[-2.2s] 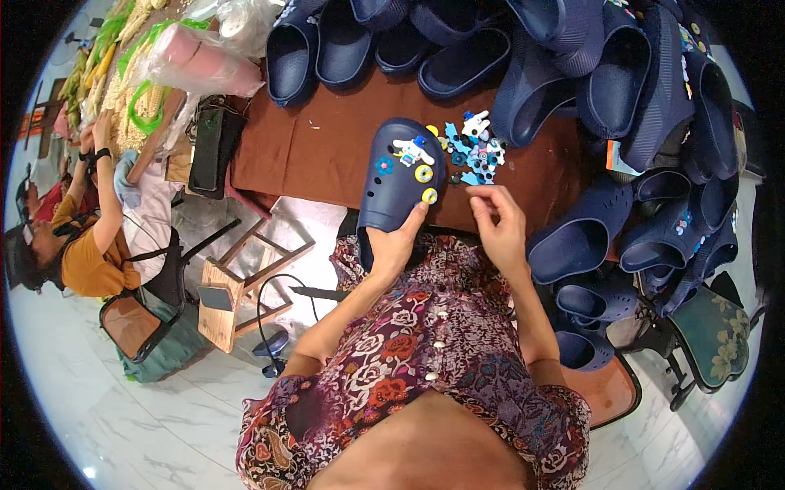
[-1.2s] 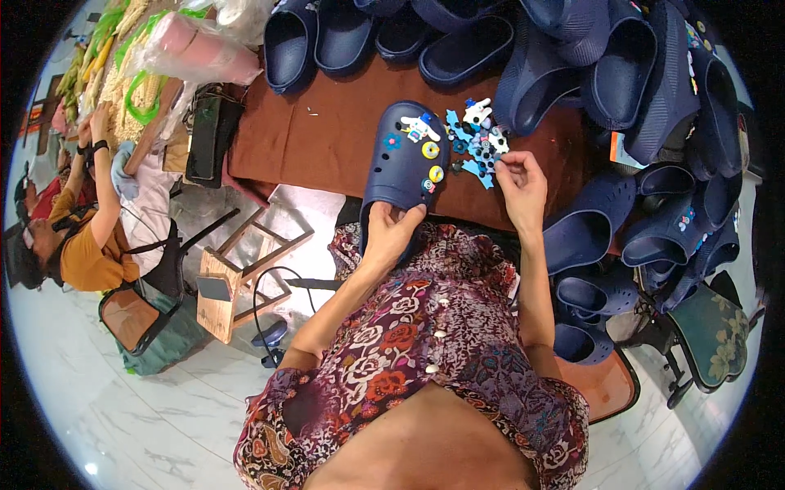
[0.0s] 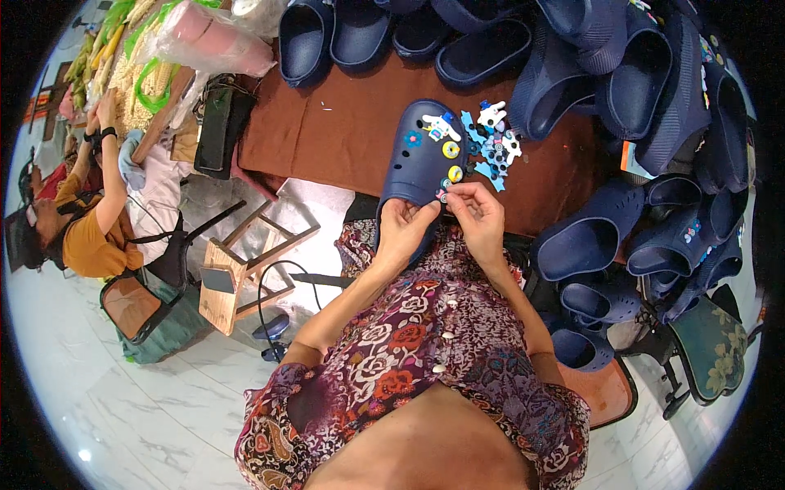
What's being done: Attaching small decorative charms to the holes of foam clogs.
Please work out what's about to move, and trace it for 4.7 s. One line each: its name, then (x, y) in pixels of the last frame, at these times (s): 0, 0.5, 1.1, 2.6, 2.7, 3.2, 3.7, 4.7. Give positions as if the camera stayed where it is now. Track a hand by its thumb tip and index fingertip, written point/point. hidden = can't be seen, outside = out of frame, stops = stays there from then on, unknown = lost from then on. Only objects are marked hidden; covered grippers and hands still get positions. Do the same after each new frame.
navy foam clog with many charms: (420, 165) (421, 164) (420, 165) (420, 165) (421, 164) (418, 164) (412, 177) (413, 184)
left hand: (436, 202)/(432, 186) (436, 203)/(434, 189) (405, 186)/(416, 177) (385, 176)/(413, 167) (384, 175)/(414, 164) (391, 173)/(418, 161) (418, 185)/(438, 175) (431, 209)/(433, 190)
right hand: (451, 196)/(448, 188) (445, 193)/(449, 189) (510, 176)/(514, 166) (512, 175)/(517, 170) (514, 175)/(518, 169) (499, 175)/(502, 164) (458, 178)/(461, 166) (450, 188)/(469, 171)

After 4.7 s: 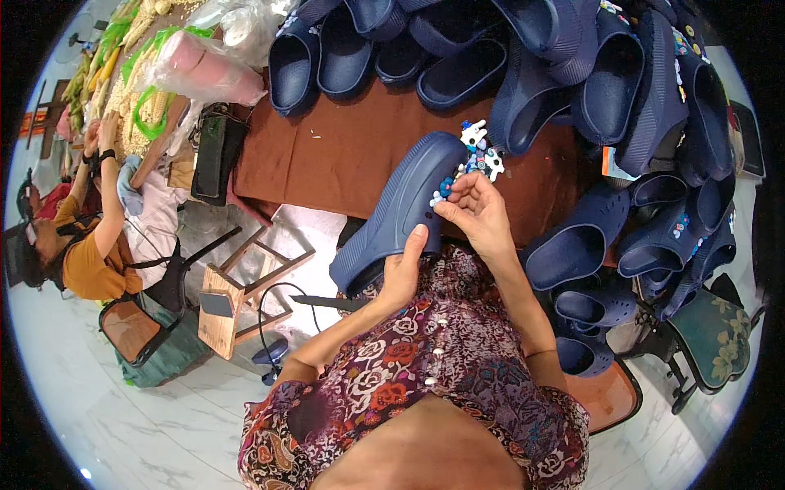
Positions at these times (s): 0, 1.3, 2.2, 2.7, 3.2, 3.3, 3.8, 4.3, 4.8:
small pale blue bunny charm: (438, 197) (405, 194) (433, 195) (419, 198) (408, 203) (410, 204) (408, 199) (409, 190) (429, 200)
small white heart charm: hidden hidden (431, 212) (410, 211) (394, 213) (394, 211) (395, 205) (395, 200) (412, 206)
left hand: (418, 228)/(420, 210) (390, 214)/(406, 198) (414, 218)/(420, 206) (404, 214)/(410, 207) (387, 211)/(394, 208) (388, 211)/(394, 208) (392, 206)/(401, 203) (405, 211)/(406, 200) (422, 221)/(421, 204)
right hand: (435, 207)/(453, 190) (478, 183)/(491, 176) (437, 216)/(435, 207) (420, 216)/(421, 210) (411, 233)/(405, 213) (410, 235)/(406, 214) (493, 202)/(492, 191) (492, 197)/(491, 186) (495, 183)/(488, 172)

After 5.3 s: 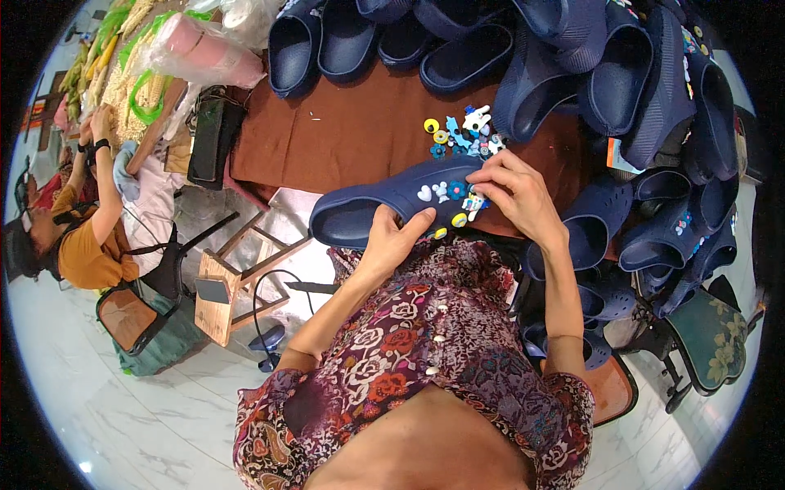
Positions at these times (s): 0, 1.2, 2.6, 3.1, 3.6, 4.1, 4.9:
navy foam clog with many charms: (405, 202) (403, 194) (402, 193) (405, 194) (408, 191) (431, 149) (401, 122)
small pink and blue charm: hidden hidden (414, 224) (414, 224) (416, 221) (428, 192) (415, 151)
small pale blue bunny charm: (440, 191) (449, 189) (423, 171) (424, 170) (422, 167) (401, 134) (365, 103)
small white heart charm: (424, 192) (435, 188) (407, 174) (408, 174) (405, 171) (389, 147) (358, 121)
small round blue and pink charm: (473, 187) (480, 191) (457, 163) (457, 161) (455, 153) (428, 104) (378, 62)
left hand: (431, 210)/(431, 200) (432, 202)/(429, 195) (415, 184)/(415, 183) (414, 183)/(417, 183) (391, 172)/(411, 170) (379, 160)/(411, 145) (411, 169)/(395, 130)
right hand: (481, 188)/(479, 177) (481, 192)/(475, 159) (469, 170)/(474, 162) (465, 168)/(477, 154) (458, 158)/(464, 137) (449, 214)/(459, 193) (406, 222)/(422, 178)

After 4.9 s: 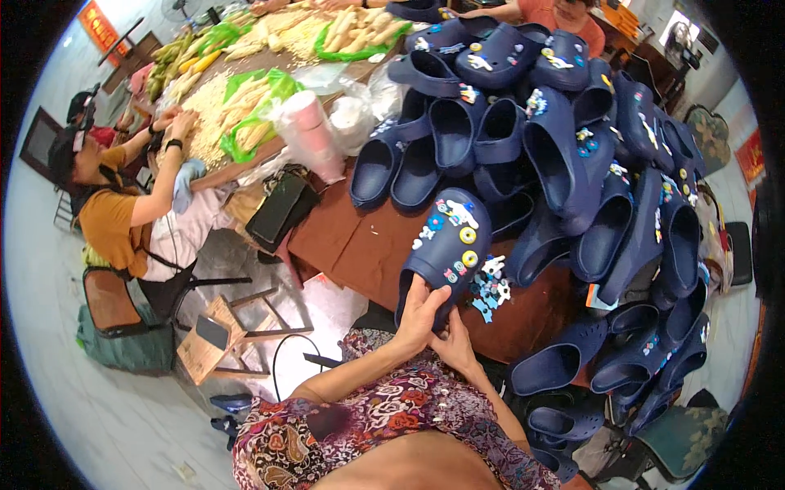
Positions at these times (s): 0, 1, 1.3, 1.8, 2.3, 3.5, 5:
navy foam clog with many charms: (445, 254) (327, 183) (356, 178) (339, 190) stops
navy foam clog: (559, 356) (559, 356) (559, 356) (554, 350) (548, 364) (418, 283) (420, 280)
small pink and blue charm: (450, 276) (325, 188) (344, 186) stops
left hand: (445, 287)/(438, 258) (327, 194)/(321, 178) (336, 207)/(318, 187) (421, 290)/(428, 277) (430, 310)/(440, 298) (404, 290)/(403, 267) (411, 311)/(414, 304)
right hand: (422, 330)/(442, 300) (424, 333)/(427, 322) (446, 338)/(447, 330) (561, 357)/(588, 351) (570, 379)/(580, 367) (435, 297)/(439, 272) (510, 298)/(517, 289)

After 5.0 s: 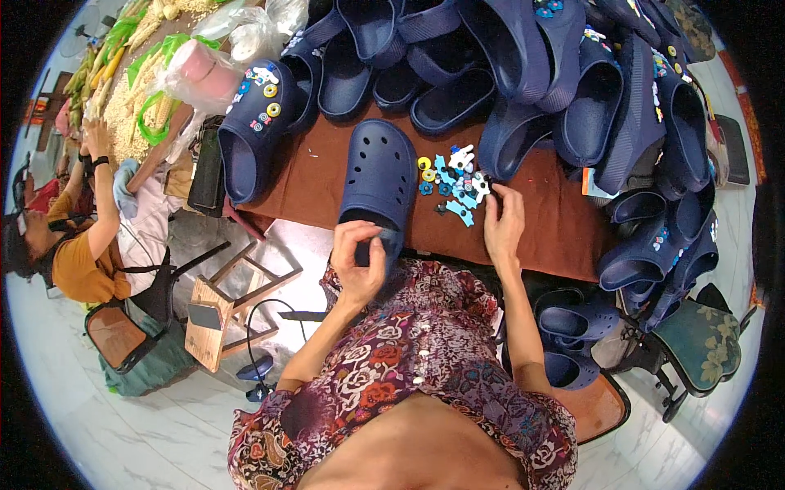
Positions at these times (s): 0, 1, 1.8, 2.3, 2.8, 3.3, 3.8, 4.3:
navy foam clog: (375, 200) (374, 199) (385, 214) (385, 216) (387, 215) (383, 218) (384, 221) (378, 224)
white long-eared puppy charm: (481, 187) (486, 209) (436, 189) (430, 190) (414, 188) (417, 194) (414, 197) (412, 205)
left hand: (374, 239)/(375, 231) (377, 202)/(381, 195) (370, 243)/(381, 215) (369, 198)/(390, 189) (367, 197)/(395, 188) (369, 201)/(397, 190) (370, 204)/(393, 193) (362, 212)/(387, 202)
right hand: (492, 196)/(499, 184) (492, 216)/(494, 205) (451, 186)/(443, 182) (434, 195)/(433, 181) (422, 191)/(416, 172) (424, 196)/(420, 179) (422, 200)/(423, 185) (415, 208)/(421, 169)

